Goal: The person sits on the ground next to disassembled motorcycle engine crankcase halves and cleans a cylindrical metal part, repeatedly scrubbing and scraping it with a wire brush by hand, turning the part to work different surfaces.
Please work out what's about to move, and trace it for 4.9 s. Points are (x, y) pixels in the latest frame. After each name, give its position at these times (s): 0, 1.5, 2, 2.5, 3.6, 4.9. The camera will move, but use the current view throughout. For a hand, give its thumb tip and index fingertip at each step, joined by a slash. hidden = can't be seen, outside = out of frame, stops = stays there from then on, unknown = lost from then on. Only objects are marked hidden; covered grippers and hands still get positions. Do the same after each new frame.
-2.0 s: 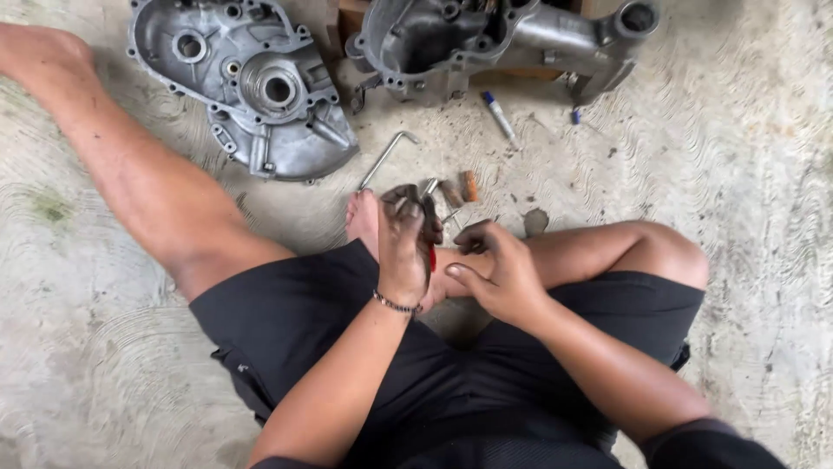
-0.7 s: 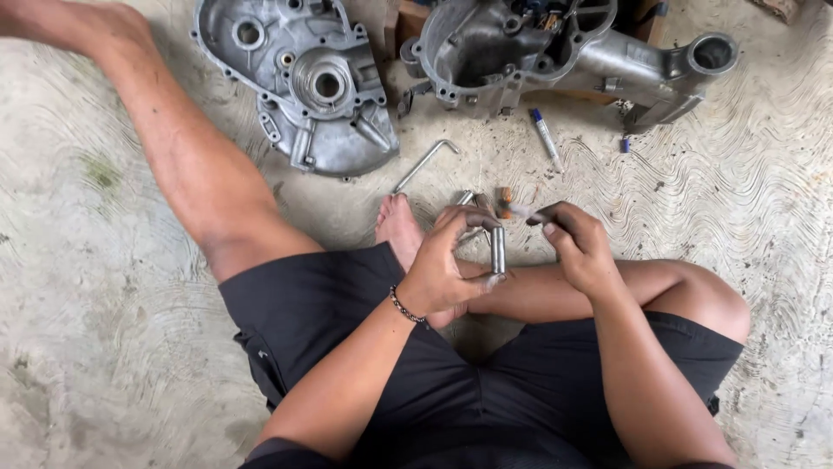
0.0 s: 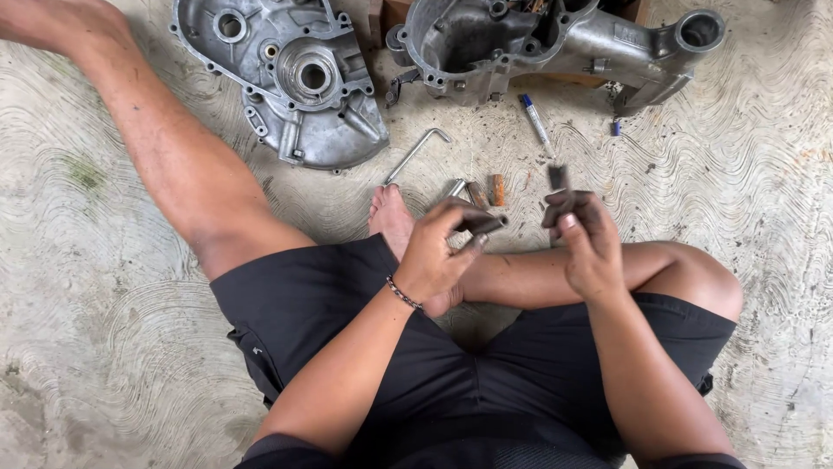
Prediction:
cylindrical steel pin: (487, 224) (492, 232) (481, 231) (463, 223) (475, 229) (496, 235)
small wire brush with red handle: (564, 208) (519, 219) (535, 248) (524, 218) (533, 222) (527, 227)
left hand: (485, 237)/(489, 216) (496, 254)/(502, 203) (488, 255)/(485, 213) (472, 247)/(471, 206) (483, 252)/(476, 208) (503, 261)/(499, 211)
right hand: (559, 216)/(548, 206) (496, 229)/(497, 237) (537, 230)/(503, 240) (523, 224)/(518, 222) (526, 219)/(525, 225) (493, 240)/(488, 244)

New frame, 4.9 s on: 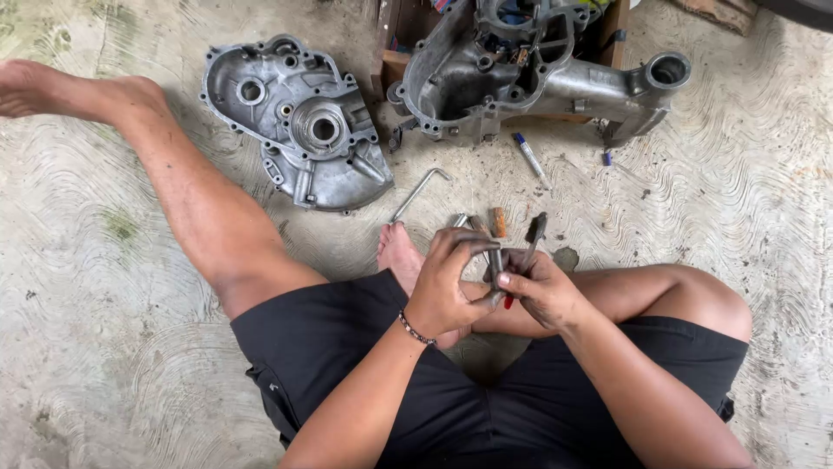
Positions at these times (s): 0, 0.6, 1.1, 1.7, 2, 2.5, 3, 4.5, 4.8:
cylindrical steel pin: (496, 268) (481, 275) (507, 285) (476, 266) (472, 266) (492, 282) (492, 265) hidden (456, 234)
small wire brush with red handle: (525, 259) (539, 270) (531, 268) (519, 285) (517, 270) (527, 268) (518, 271) (591, 219) (562, 229)
left hand: (504, 292)/(496, 246) (490, 302)/(479, 248) (514, 313)/(503, 260) (480, 296)/(476, 248) (477, 296)/(473, 246) (503, 303)/(492, 258) (502, 293)/(490, 252) (464, 222)/(458, 210) (467, 238)/(466, 215)
right hand: (493, 273)/(490, 277) (524, 257)/(528, 281) (505, 290)/(498, 277) (513, 278)/(513, 291) (510, 270)/(509, 278) (496, 282)/(504, 291) (496, 280)/(500, 277) (587, 217)/(581, 230) (551, 235)/(554, 240)

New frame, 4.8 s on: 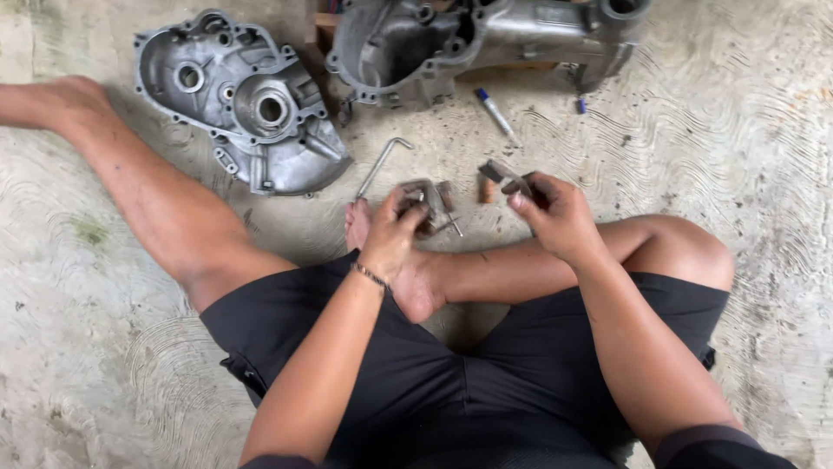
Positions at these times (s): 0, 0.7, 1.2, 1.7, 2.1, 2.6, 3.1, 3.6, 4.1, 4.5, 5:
cylindrical steel pin: (416, 206) (442, 245) (437, 239) (434, 244) (434, 244) (449, 246) (426, 243) stops
small wire brush with red handle: (523, 190) (469, 253) (484, 249) (488, 236) (494, 226) (480, 236) (489, 237) (481, 251) (489, 217) (488, 241) (488, 238)
left hand: (427, 209)/(427, 185) (448, 258)/(455, 217) (444, 267)/(438, 216) (441, 272)/(434, 225) (440, 263)/(434, 222) (447, 266)/(441, 221) (437, 265)/(424, 220) (438, 275)/(428, 223) (439, 273)/(430, 227) stops
right hand: (511, 198)/(517, 202) (445, 244)/(439, 235) (487, 234)/(472, 240) (471, 225)/(484, 233) (475, 223)/(488, 225) (448, 252)/(450, 254) (476, 227)/(477, 241) (466, 240)/(477, 253) (471, 224)/(477, 221) (471, 237)/(477, 240) (469, 234)/(477, 237)

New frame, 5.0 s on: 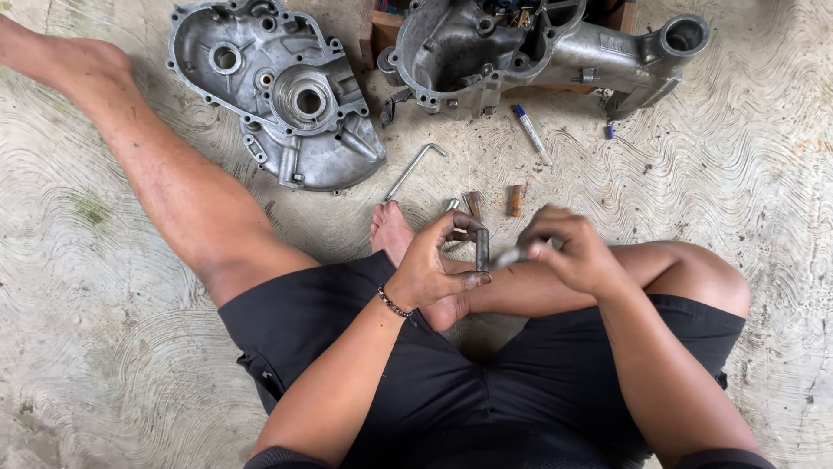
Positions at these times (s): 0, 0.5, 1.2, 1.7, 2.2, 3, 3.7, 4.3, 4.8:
left hand: (492, 277)/(480, 229) (494, 275)/(485, 227) (498, 283)/(488, 233) (498, 285)/(490, 236) (495, 284)/(488, 236) (498, 284)/(488, 235) (502, 292)/(494, 241) stops
right hand: (518, 242)/(520, 246) (512, 238)/(513, 248) (514, 239)/(511, 255) (512, 246)/(510, 252) (516, 243)/(519, 249) (510, 246)/(511, 254) (521, 238)/(521, 255) (518, 242)/(520, 252) (522, 244)/(498, 255)

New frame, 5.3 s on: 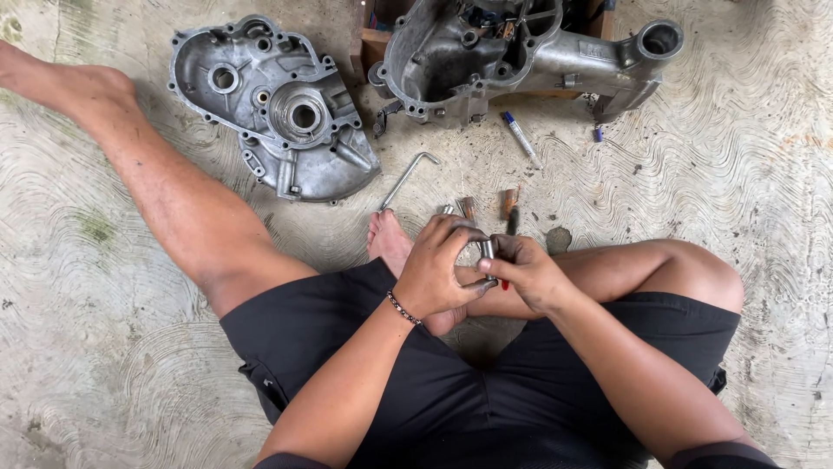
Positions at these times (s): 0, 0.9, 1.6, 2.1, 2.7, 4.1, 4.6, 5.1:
cylindrical steel pin: (488, 258) (473, 253) (468, 249) (476, 244) (472, 238) (477, 242) (462, 236) (481, 247)
small wire brush with red handle: (509, 248) (545, 232) (537, 218) (527, 241) (520, 238) (522, 243) (515, 227) (504, 243)
left hand: (486, 280)/(485, 239) (473, 269)/(470, 231) (465, 270)/(466, 234) (475, 267)/(469, 231) (473, 262)/(465, 227) (482, 262)/(470, 224) (475, 263)/(456, 218) (483, 265)/(478, 225)
right hand: (480, 258)/(483, 260) (505, 239)/(521, 231) (510, 237)/(531, 228) (511, 245)/(526, 232) (499, 245)/(517, 233) (502, 243)/(496, 240) (502, 234)/(504, 230) (484, 265)/(492, 254)

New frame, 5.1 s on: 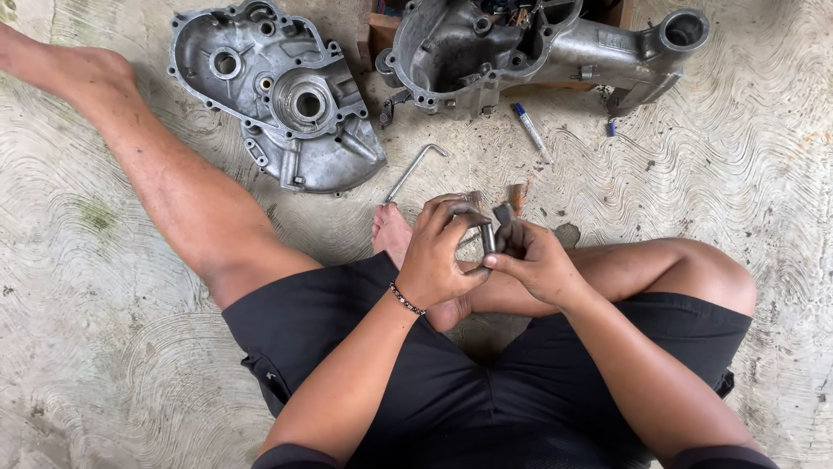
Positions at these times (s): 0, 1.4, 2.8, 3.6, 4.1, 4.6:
cylindrical steel pin: (488, 242) (483, 253) (478, 243) (471, 241) (471, 237) (481, 243)
small wire brush with red handle: (512, 238) (540, 235) (524, 245) (533, 237) (524, 236) (527, 244)
left hand: (490, 261)/(487, 221) (479, 265)/(481, 235) (470, 269)/(468, 234) (472, 263)/(468, 219) (474, 261)/(469, 220) (481, 267)/(477, 226)
right hand: (491, 261)/(498, 250) (528, 245)/(537, 236) (500, 254)/(515, 244) (514, 240)/(526, 238) (510, 237)/(519, 236) (521, 237)/(524, 239)

